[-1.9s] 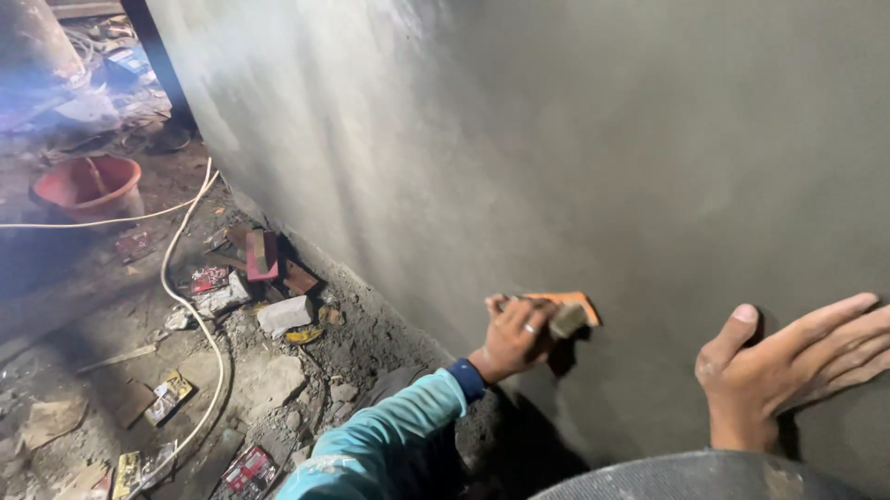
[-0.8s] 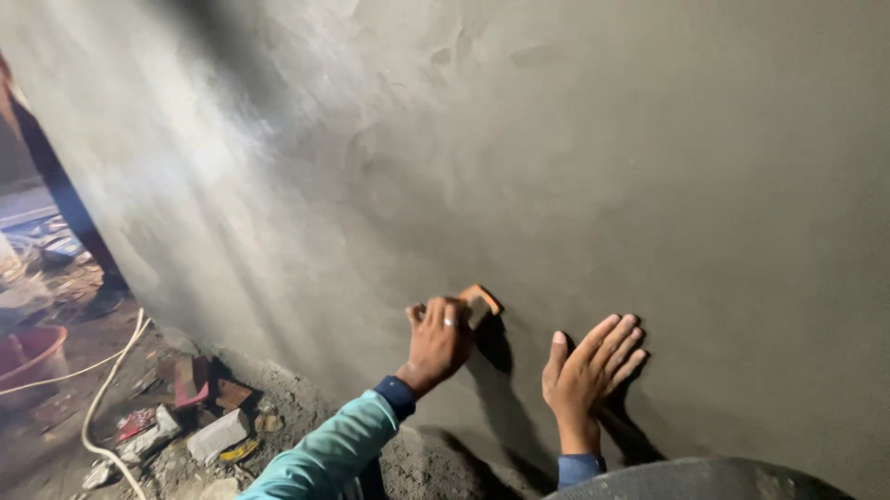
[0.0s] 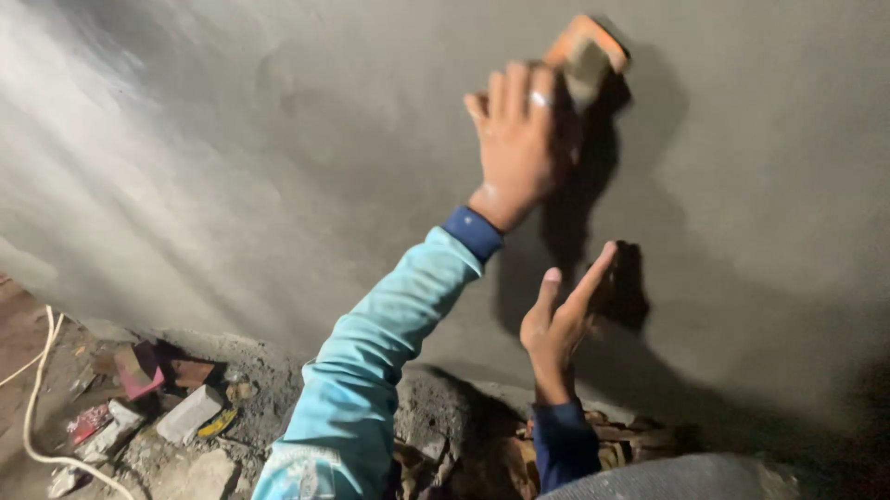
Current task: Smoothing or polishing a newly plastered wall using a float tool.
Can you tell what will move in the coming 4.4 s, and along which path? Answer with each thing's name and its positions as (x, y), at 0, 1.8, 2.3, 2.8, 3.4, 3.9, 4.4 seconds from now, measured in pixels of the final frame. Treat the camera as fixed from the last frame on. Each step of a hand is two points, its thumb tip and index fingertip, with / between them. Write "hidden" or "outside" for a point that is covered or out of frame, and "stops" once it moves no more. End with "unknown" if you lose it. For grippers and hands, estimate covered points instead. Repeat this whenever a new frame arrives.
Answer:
orange plastering float with wooden handle: (578, 69) (419, 359) (393, 391) (357, 369) (365, 369) (341, 308) (328, 327)
left hand: (564, 129)/(545, 83) (430, 371)/(414, 369) (382, 380)/(384, 381) (352, 368)/(354, 371) (374, 379)/(384, 382) (302, 378)/(318, 376) (286, 370)/(305, 359)

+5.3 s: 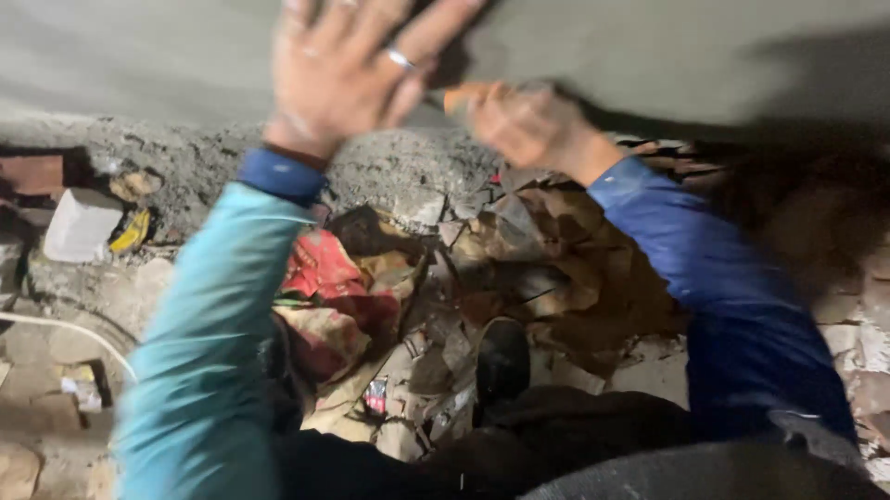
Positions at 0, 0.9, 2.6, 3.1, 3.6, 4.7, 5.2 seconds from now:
orange plastering float with wooden handle: (480, 99) (606, 67) (485, 133) (214, 122) (95, 140) (83, 144) (38, 123)
left hand: (426, 60)/outside (342, 126)/(370, 70) (247, 76)/(236, 56) unknown
right hand: (492, 123)/(488, 111) (610, 116)/(608, 90) (504, 144)/(484, 132) (260, 136)/(221, 115) (137, 142)/(94, 127) (113, 159)/(76, 141) (59, 132)/(20, 111)

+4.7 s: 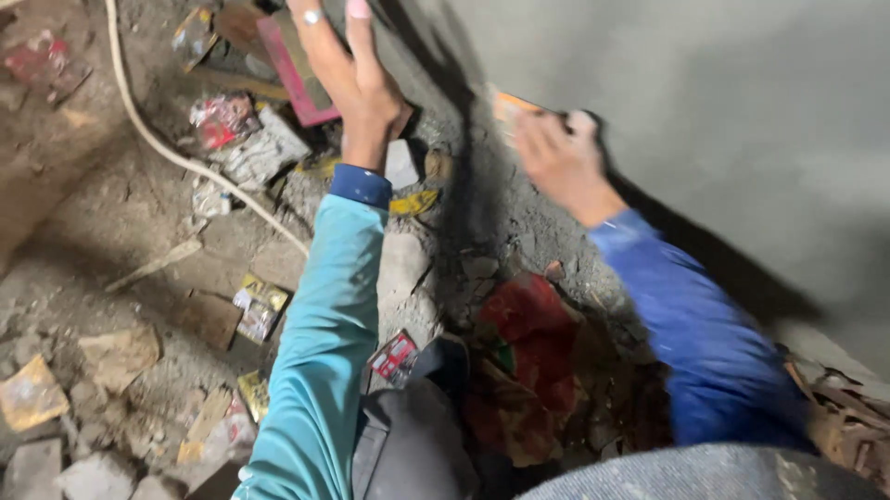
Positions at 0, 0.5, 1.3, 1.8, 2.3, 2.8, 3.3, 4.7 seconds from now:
orange plastering float with wooden handle: (523, 117) (532, 90) outside (846, 11) (815, 95) (789, 164) (797, 157) outside
left hand: (352, 11)/outside (335, 27)/outside (346, 79)/(292, 37) (476, 109)/(451, 67) (600, 157)/(588, 138) (750, 300)/(720, 250) (774, 189)/(715, 173) outside
right hand: (531, 140)/(525, 113) (537, 104)/(533, 75) (499, 59)/(497, 15) (703, 83)/(756, 5) (730, 216)/(734, 184) (779, 175)/(820, 150) (801, 194)/(828, 164) (663, 184)/(683, 163)

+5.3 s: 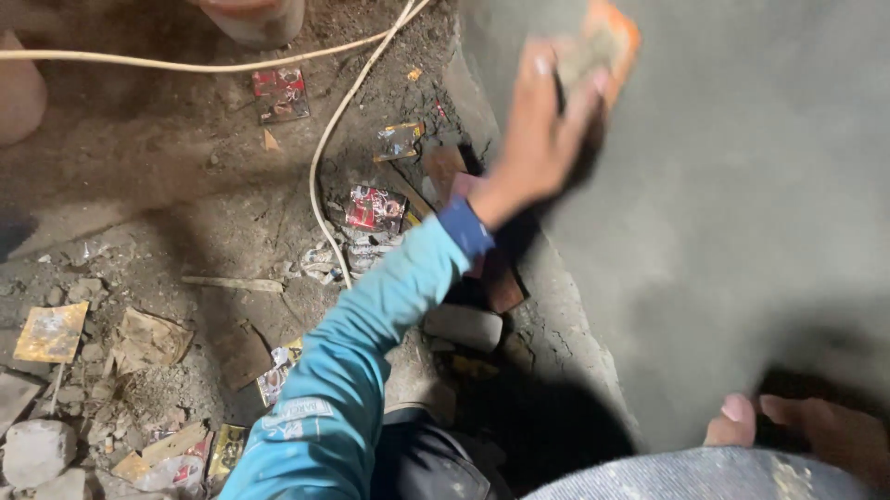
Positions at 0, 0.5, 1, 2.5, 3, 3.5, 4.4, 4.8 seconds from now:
orange plastering float with wooden handle: (595, 58) (471, 19) (576, 28) hidden outside hidden hidden hidden
left hand: (552, 54)/(540, 52) (469, 1)/(447, 3) (560, 2)/(552, 13) unknown
right hand: (785, 426)/(801, 425) (778, 401)/(801, 400) (838, 460)/(864, 461) unknown

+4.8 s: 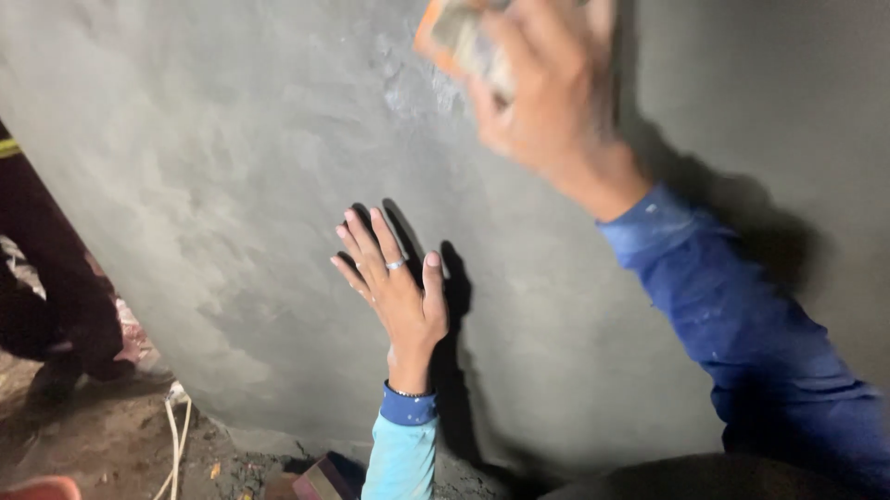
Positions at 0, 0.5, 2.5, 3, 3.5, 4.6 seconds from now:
orange plastering float with wooden handle: (470, 42) (727, 58) hidden hidden (559, 304) (227, 47)
left hand: (428, 253)/(367, 214) (428, 255)/(361, 214) (634, 341)/(594, 318) (668, 357)/(623, 321) (599, 305)/(542, 294) (213, 14)/(218, 57)
right hand: (484, 99)/(489, 59) (672, 63)/(693, 53) unknown

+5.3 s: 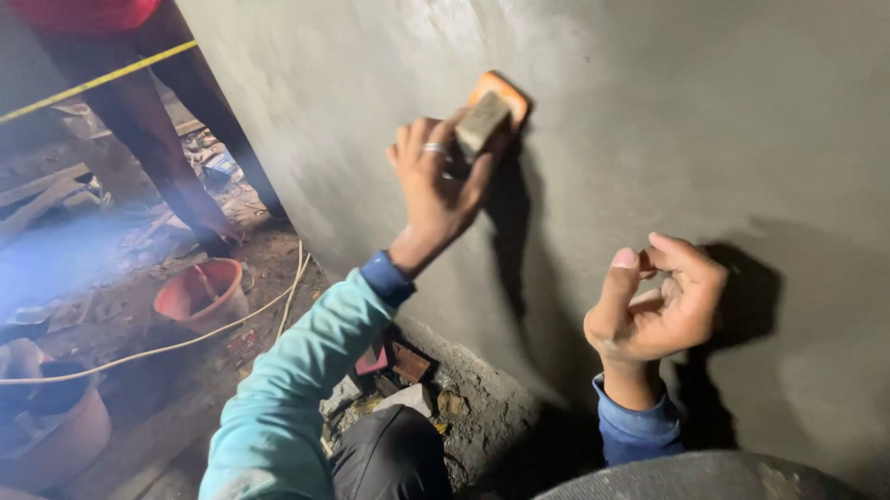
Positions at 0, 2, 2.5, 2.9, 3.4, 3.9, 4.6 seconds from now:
orange plastering float with wooden handle: (487, 122) hidden hidden hidden (583, 218) (592, 208) (586, 211)
left hand: (475, 133)/(448, 99) (544, 248)/(523, 215) (497, 206)/(469, 190) (515, 211)/(496, 199) (475, 184)/(465, 160) (471, 181)/(442, 122) (471, 182)/(441, 124)

